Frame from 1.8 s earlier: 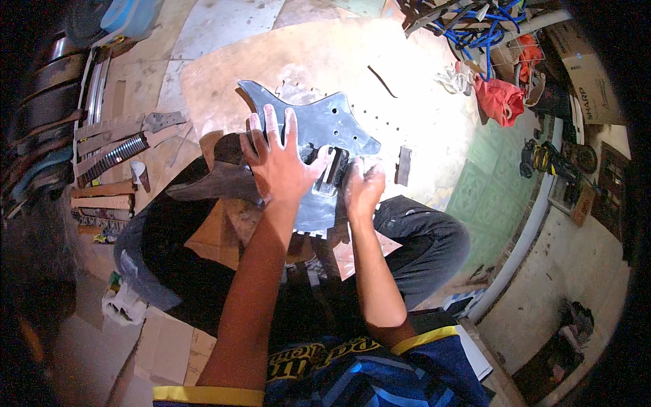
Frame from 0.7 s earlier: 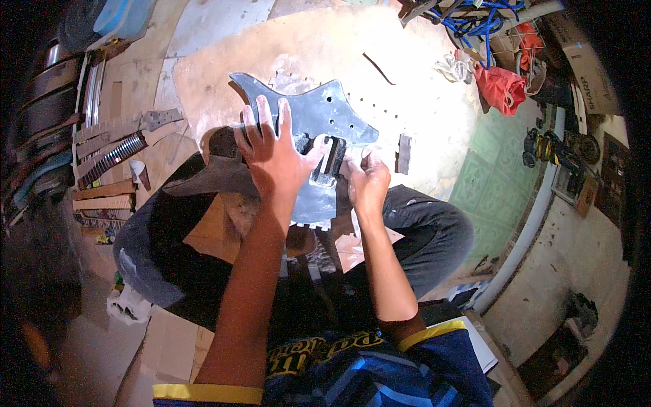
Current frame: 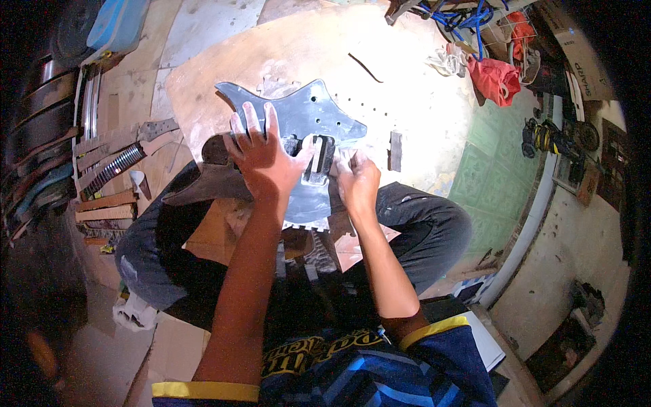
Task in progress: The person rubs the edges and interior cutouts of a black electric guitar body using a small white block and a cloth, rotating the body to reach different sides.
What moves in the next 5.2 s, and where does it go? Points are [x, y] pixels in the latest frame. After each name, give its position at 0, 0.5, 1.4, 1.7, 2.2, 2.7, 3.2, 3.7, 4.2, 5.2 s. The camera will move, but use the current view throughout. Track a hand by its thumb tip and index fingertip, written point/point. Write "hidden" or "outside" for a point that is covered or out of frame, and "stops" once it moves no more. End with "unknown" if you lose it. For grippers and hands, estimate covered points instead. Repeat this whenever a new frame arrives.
black electric guitar body: [289, 155] [289, 155] [290, 153] [290, 152] [290, 154] [291, 151] [292, 151] [289, 151] [289, 146] [277, 148]
small white sanding cloth: [347, 155] [367, 151] [347, 164] [345, 171] [353, 152] [345, 178] [340, 178] [339, 169] [372, 150] [298, 195]
left hand: [311, 140]/[269, 103] [312, 139]/[270, 104] [311, 139]/[270, 103] [312, 137]/[270, 101] [311, 141]/[269, 104] [301, 141]/[265, 104] [304, 142]/[266, 104] [304, 145]/[262, 113] [301, 136]/[266, 102] [289, 126]/[308, 89]
right hand: [341, 163]/[345, 163] [364, 154]/[362, 150] [338, 174]/[346, 172] [337, 176]/[347, 178] [342, 154]/[352, 158] [335, 176]/[345, 178] [335, 180]/[347, 179] [332, 172]/[344, 174] [363, 147]/[371, 146] [299, 190]/[299, 189]

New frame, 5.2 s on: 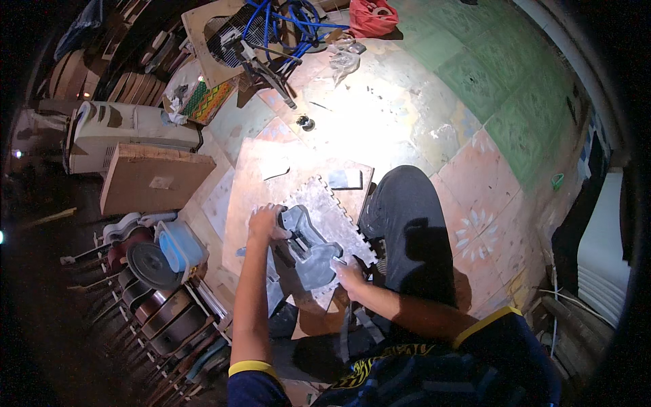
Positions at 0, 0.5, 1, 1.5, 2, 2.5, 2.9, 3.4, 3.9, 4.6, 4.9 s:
black electric guitar body: [297, 252] [293, 253] [255, 271] [236, 281] [243, 303] [266, 309] [268, 313] stops
small white sanding cloth: [338, 264] [334, 266] [313, 272] [320, 274] [309, 286] [282, 298] [287, 292] [290, 306] [293, 309] [282, 305] [283, 304]
left hand: [289, 238]/[280, 210] [285, 236]/[276, 209] [236, 275]/[219, 244] [234, 308]/[205, 304] [261, 331]/[208, 311] [304, 345]/[262, 328] [305, 350]/[266, 330] stops
right hand: [330, 262]/[340, 259] [327, 265]/[331, 265] [310, 266]/[308, 264] [317, 262]/[312, 269] [301, 289]/[296, 278] [268, 302]/[278, 287] [276, 299]/[286, 288] [277, 312]/[291, 308] [281, 316]/[294, 313] [276, 314]/[286, 309] [277, 307]/[287, 302]

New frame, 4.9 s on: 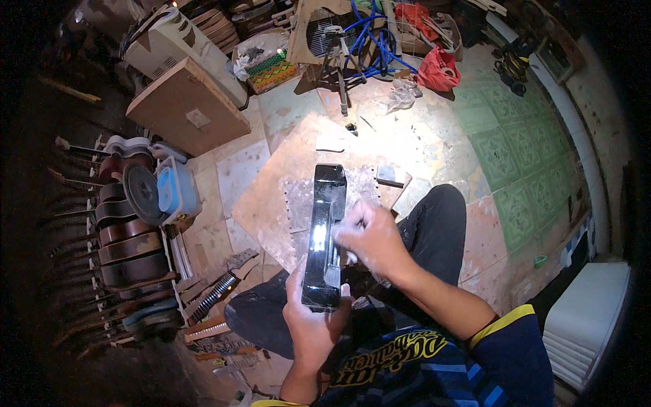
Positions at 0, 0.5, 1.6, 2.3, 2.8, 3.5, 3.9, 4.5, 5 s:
black electric guitar body: [325, 237] [325, 237] [319, 234] [314, 232] [322, 231] [330, 243] [330, 248] [327, 239] [310, 233]
small white sanding cloth: [342, 232] [344, 236] [329, 244] [326, 246] [352, 212] [345, 264] [347, 269] [367, 228] [335, 242]
left hand: [348, 289]/[309, 260] [347, 284]/[307, 259] [339, 285]/[300, 256] [330, 280]/[295, 255] [337, 280]/[302, 254] [344, 296]/[306, 266] [350, 298]/[314, 267] [343, 290]/[307, 260] [329, 284]/[294, 256]
right hand: [334, 233]/[345, 232] [331, 241]/[344, 241] [341, 263]/[328, 253] [338, 260]/[324, 252] [347, 219]/[352, 208] [333, 273]/[344, 267] [336, 275]/[344, 267] [351, 229]/[362, 228] [327, 247]/[333, 242]

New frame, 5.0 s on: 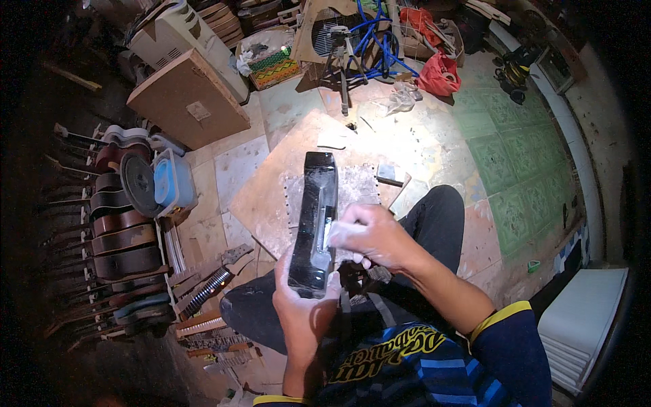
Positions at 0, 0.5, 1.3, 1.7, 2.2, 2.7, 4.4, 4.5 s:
black electric guitar body: [315, 224] [305, 217] [311, 180] [319, 174] [322, 173] [322, 180] [307, 190] [307, 190]
small white sanding cloth: [340, 234] [374, 226] [350, 228] [343, 228] [350, 225] [358, 234] stops
left hand: [333, 275]/[298, 247] [314, 263]/[260, 238] [346, 239]/[318, 223] [352, 233]/[327, 222] [356, 233]/[338, 219] [342, 248]/[343, 225] [342, 256]/[332, 246] [342, 255]/[332, 245]
right hand: [332, 238]/[337, 234] [388, 208]/[357, 213] [363, 222]/[333, 219] [362, 234]/[333, 227] [369, 235]/[340, 224] [371, 213]/[347, 214] [361, 242]/[373, 213] [360, 243]/[374, 215]

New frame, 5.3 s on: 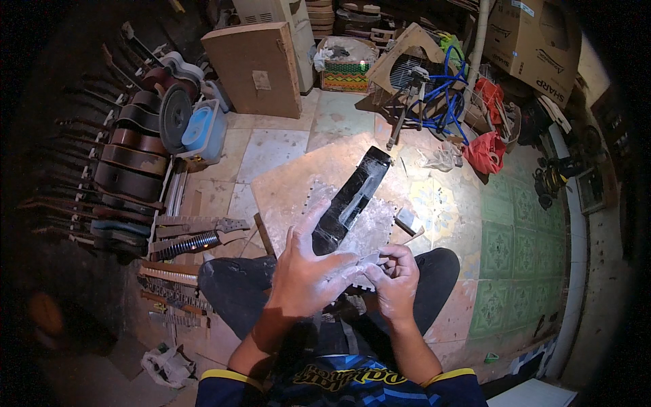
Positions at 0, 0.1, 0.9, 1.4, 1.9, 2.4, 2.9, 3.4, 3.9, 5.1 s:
black electric guitar body: [350, 202] [350, 202] [353, 207] [352, 203] [354, 203] [353, 205] [354, 214] [355, 229] [359, 237] [350, 227]
small white sanding cloth: [370, 261] [368, 260] [365, 261] [365, 272] [365, 272] [366, 272] [383, 217] [353, 253] [370, 257] [377, 238]
left hand: [355, 275]/[352, 257] [354, 273]/[353, 257] [361, 278]/[353, 264] [364, 293]/[365, 251] [364, 297]/[365, 252] [357, 290]/[360, 254] [345, 265]/[312, 215] [339, 286]/[326, 246] [343, 288]/[332, 255] [338, 273]/[317, 243]
right hand: [367, 266]/[377, 257] [367, 266]/[379, 259] [357, 270]/[362, 252] [372, 269]/[356, 261] [375, 274]/[354, 267] [369, 274]/[354, 270] [376, 219]/[378, 223] [345, 254]/[353, 253] [364, 259]/[370, 253] [373, 243]/[378, 229]

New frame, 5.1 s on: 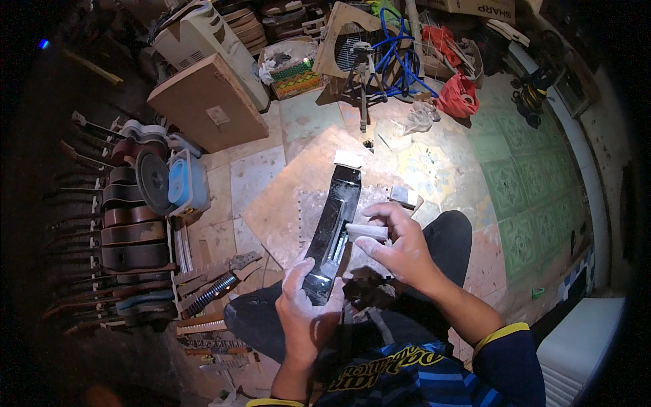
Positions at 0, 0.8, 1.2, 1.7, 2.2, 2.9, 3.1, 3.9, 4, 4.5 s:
black electric guitar body: [333, 234] [335, 233] [339, 233] [341, 227] [350, 225] [343, 231] stops
small white sanding cloth: [366, 233] [358, 223] [360, 218] [356, 207] [365, 207] [368, 216] [370, 214] [354, 218] [354, 223] [357, 254]
left hand: [338, 281]/[304, 261] [341, 281]/[306, 262] [348, 281]/[319, 261] [358, 274]/[328, 252] [367, 277]/[339, 253] [360, 281]/[329, 262] stops
right hand: [363, 239]/[364, 224] [353, 232]/[356, 232] [352, 224]/[364, 230] [350, 216]/[360, 216] [356, 219]/[363, 218] [355, 231]/[364, 232] [360, 221]/[364, 216] [359, 231]/[353, 217] [363, 233]/[356, 219] [364, 250]/[353, 239]

